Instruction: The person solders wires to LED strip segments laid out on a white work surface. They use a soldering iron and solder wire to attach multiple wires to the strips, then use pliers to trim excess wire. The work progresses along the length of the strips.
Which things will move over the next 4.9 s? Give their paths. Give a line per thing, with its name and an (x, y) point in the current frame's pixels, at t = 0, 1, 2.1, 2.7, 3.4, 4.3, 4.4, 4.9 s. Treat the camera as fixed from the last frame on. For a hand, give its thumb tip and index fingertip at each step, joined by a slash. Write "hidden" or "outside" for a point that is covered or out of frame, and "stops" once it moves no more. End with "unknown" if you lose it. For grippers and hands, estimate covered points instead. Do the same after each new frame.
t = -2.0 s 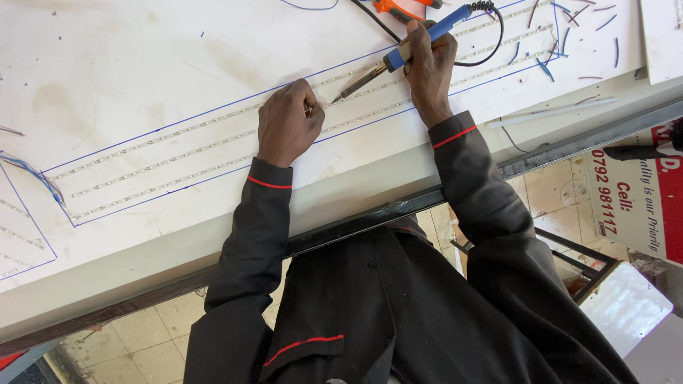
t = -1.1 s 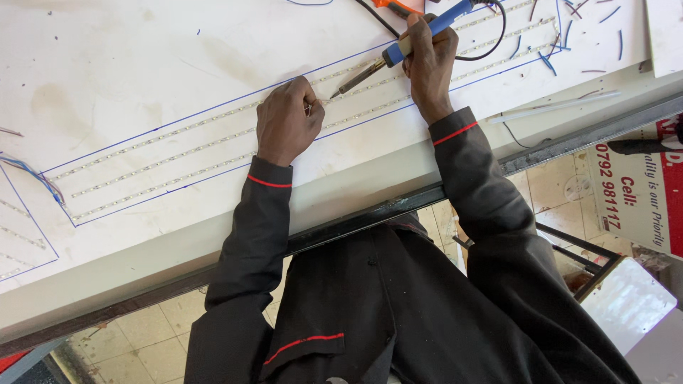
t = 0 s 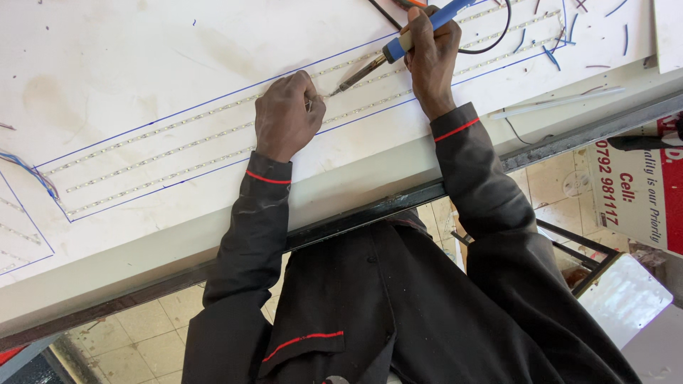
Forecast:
right hand: (413, 11)/(405, 36) (414, 11)/(407, 38) (416, 16)/(406, 38) (419, 16)/(406, 41) (419, 21)/(406, 36) (420, 18)/(405, 44) (418, 19)/(404, 44) (431, 12)/(413, 36)

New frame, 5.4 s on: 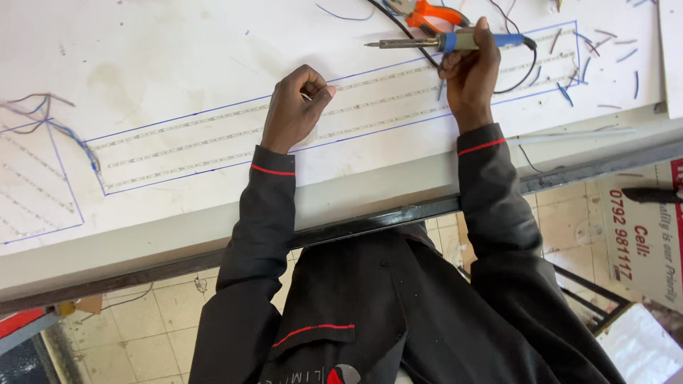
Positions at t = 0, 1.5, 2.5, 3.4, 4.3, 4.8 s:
blue-handled soldering iron: (454, 42) (234, 50) (445, 90) (434, 104) (434, 102) (445, 97)
thin reddish-brown wire: hidden (25, 62) (311, 75) (319, 74) stops
left hand: (330, 89)/(320, 97) (75, 103)/(76, 99) (346, 105)/(349, 107) (348, 108)/(353, 108) (345, 111)/(353, 108) (337, 109)/(349, 108)
right hand: (484, 25)/(459, 45) (255, 47)/(243, 36) (466, 83)/(452, 83) (449, 95)/(440, 97) (451, 93)/(441, 95) (465, 89)/(460, 99)

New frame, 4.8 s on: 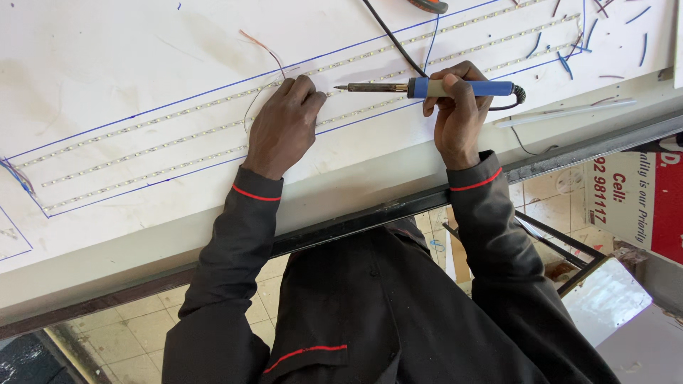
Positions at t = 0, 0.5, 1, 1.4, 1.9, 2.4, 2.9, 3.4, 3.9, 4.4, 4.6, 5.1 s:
blue-handled soldering iron: (425, 87) (425, 86) (426, 85) (431, 80) (438, 73) (390, 60) (268, 91) (278, 91) (297, 91) (378, 80) (410, 82) (448, 74)
thin reddish-brown wire: (277, 61) (278, 61) (277, 61) (272, 67) (268, 68) (283, 89) stops
long blue wire: hidden hidden hidden hidden hidden hidden hidden hidden outside (114, 71) (147, 75) (214, 82)
short blue wire piece: hidden hidden hidden hidden hidden hidden hidden hidden hidden (28, 36) (143, 27) (329, 65)
left hand: (301, 104)/(315, 103) (300, 107)/(313, 105) (295, 107)/(310, 111) (300, 103)/(312, 109) (298, 105)/(312, 107) (199, 117)/(205, 115) outside outside outside (12, 56)/(44, 49) (125, 45)/(147, 34) (320, 69)/(321, 74)
right hand: (448, 78)/(442, 89) (449, 75)/(443, 87) (450, 72)/(443, 84) (455, 71)/(444, 79) (466, 66)/(450, 70) (402, 67)/(406, 61) (278, 97)/(289, 78) (284, 98)/(296, 82) (304, 97)/(313, 78) (400, 85)/(393, 76) (433, 87)/(422, 77) (472, 89)/(460, 70)

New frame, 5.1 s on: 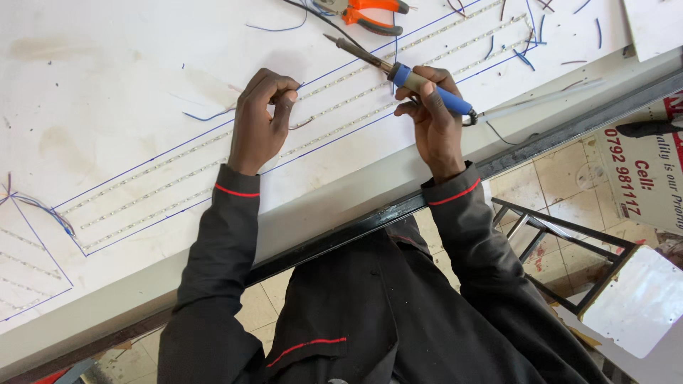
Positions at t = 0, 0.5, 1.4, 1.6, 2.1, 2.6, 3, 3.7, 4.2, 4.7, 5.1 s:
blue-handled soldering iron: (406, 78) (300, 70) (249, 59) (253, 58) (256, 61) (257, 62) (263, 61) (266, 61) (268, 62) (255, 63) (293, 32)
orange-handled pliers: (360, 10) (360, 10) outside (379, 52) (311, 77) (310, 79) (312, 80) (312, 80) (315, 83) (373, 39) (373, 39)
short blue wire piece: (301, 85) hidden hidden (292, 68) (293, 72) (291, 74) (297, 73) (301, 73) (304, 75) (294, 70) (285, 79)
left hand: (292, 89)/(297, 95) (312, 90)/(313, 88) (271, 78)/(279, 73) (278, 78)/(288, 72) (284, 77)/(290, 72) (284, 79)/(292, 73) (288, 79)/(295, 70) (290, 80)/(299, 69) (288, 84)/(299, 76) (282, 78)/(293, 76) (274, 83)/(288, 79)
right hand: (426, 86)/(417, 74) (314, 106)/(330, 51) (387, 15)/outside (365, 71)/(351, 38) (319, 101)/(300, 62) (317, 97)/(302, 69) (317, 93)/(305, 69) (316, 93)/(306, 71) (309, 86)/(322, 89) (314, 77)/(317, 50) (329, 81)/(323, 60)

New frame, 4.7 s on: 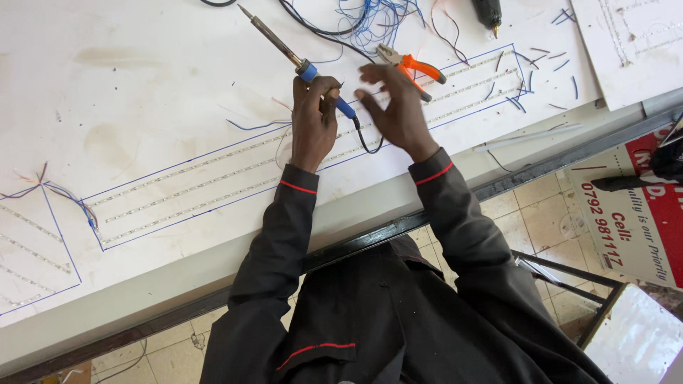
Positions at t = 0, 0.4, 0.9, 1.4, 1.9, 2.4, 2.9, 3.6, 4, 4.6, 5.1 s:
blue-handled soldering iron: (311, 76) (346, 54) (424, 46) (438, 70) (476, 99) (406, 118) stops
short blue wire piece: (341, 84) (338, 88) (336, 132) stops
left hand: (330, 90)/(339, 89) (329, 89)/(339, 89) (322, 134)/(329, 137) (328, 134)/(330, 140) stops
right hand: (357, 92)/(361, 71) (368, 96)/(366, 79) (422, 89)/(424, 77) (458, 76)/(459, 76) (509, 70)/(490, 90) (427, 103)/(413, 117) stops

